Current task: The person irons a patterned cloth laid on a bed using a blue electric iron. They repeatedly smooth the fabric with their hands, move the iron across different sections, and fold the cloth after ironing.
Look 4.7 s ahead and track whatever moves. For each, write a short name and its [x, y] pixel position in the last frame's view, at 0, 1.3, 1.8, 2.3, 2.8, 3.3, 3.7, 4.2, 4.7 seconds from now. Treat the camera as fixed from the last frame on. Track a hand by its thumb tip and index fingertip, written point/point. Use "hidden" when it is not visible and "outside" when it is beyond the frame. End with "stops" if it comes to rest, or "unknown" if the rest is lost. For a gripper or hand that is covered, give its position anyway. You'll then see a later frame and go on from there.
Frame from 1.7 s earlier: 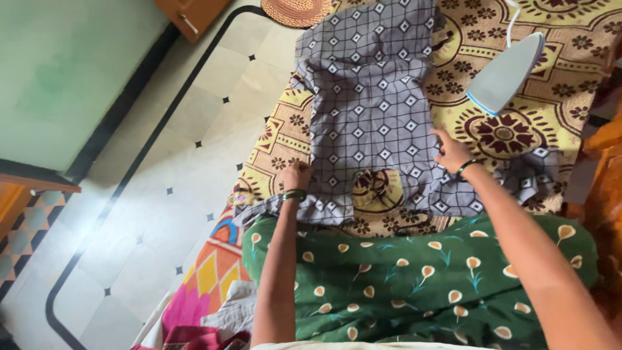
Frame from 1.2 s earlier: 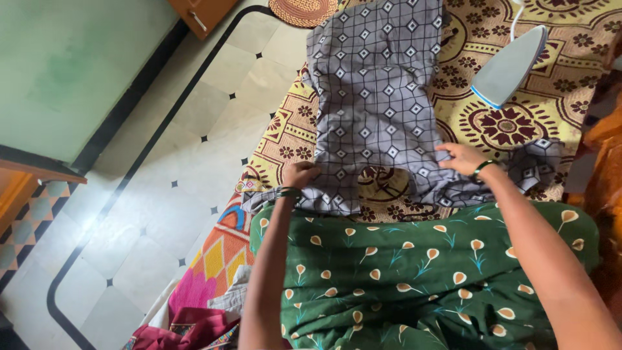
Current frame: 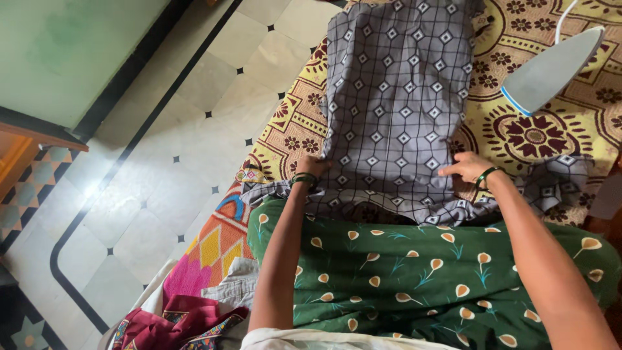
left hand: [332, 164]/[320, 166] [334, 158]/[319, 150] [374, 188]/[371, 181] [351, 205]/[354, 195] [370, 203]/[351, 203] [357, 184]/[349, 186] [381, 173]/[377, 143] [387, 185]/[386, 151] [370, 167]/[365, 145]
right hand: [439, 171]/[453, 168] [446, 175]/[464, 159] [447, 161]/[474, 145] [448, 197]/[466, 148] [439, 195]/[457, 171] [455, 186]/[461, 183] [445, 191]/[456, 186] [446, 176]/[451, 162] [427, 162]/[433, 150]

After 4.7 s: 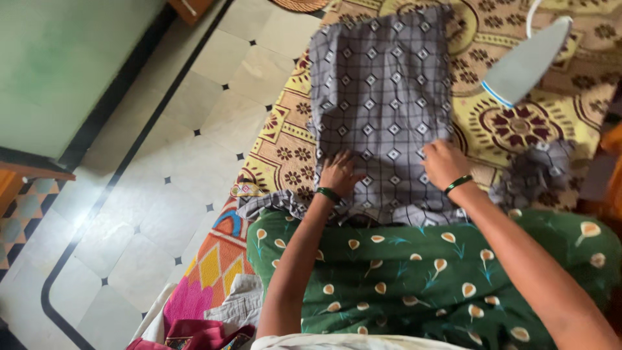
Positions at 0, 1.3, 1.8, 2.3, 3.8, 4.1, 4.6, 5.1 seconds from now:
grey diamond-patterned garment: [382, 122] [375, 134] [374, 149] [387, 150] [385, 144] [380, 145] [381, 151] [382, 153]
left hand: [363, 175]/[356, 154] [322, 90]/[315, 84] [335, 156]/[332, 149] [387, 116]/[360, 99] [360, 152]/[349, 143] [350, 150]/[345, 142] [345, 146]/[343, 142] [350, 132]/[346, 128]
right hand: [419, 165]/[423, 153] [366, 158]/[370, 132] [368, 160]/[378, 147] [377, 165]/[381, 147] [372, 163]/[375, 154] [372, 163]/[372, 158] [373, 164]/[363, 151] [384, 148]/[370, 145]

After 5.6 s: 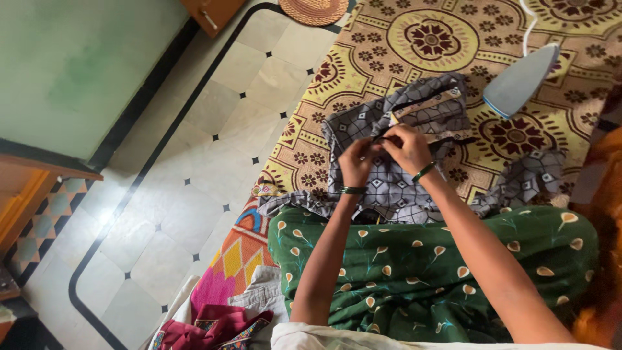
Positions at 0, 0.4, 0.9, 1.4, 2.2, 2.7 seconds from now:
grey diamond-patterned garment: [394, 151] [380, 156] stops
left hand: [373, 149]/[370, 140] [306, 148]/[306, 140] [289, 167]/[287, 159] stops
right hand: [382, 143]/[387, 137] [428, 152]/[431, 140] [418, 118]/[412, 106] [437, 121]/[432, 120] [439, 150]/[437, 141] [437, 143]/[438, 137]

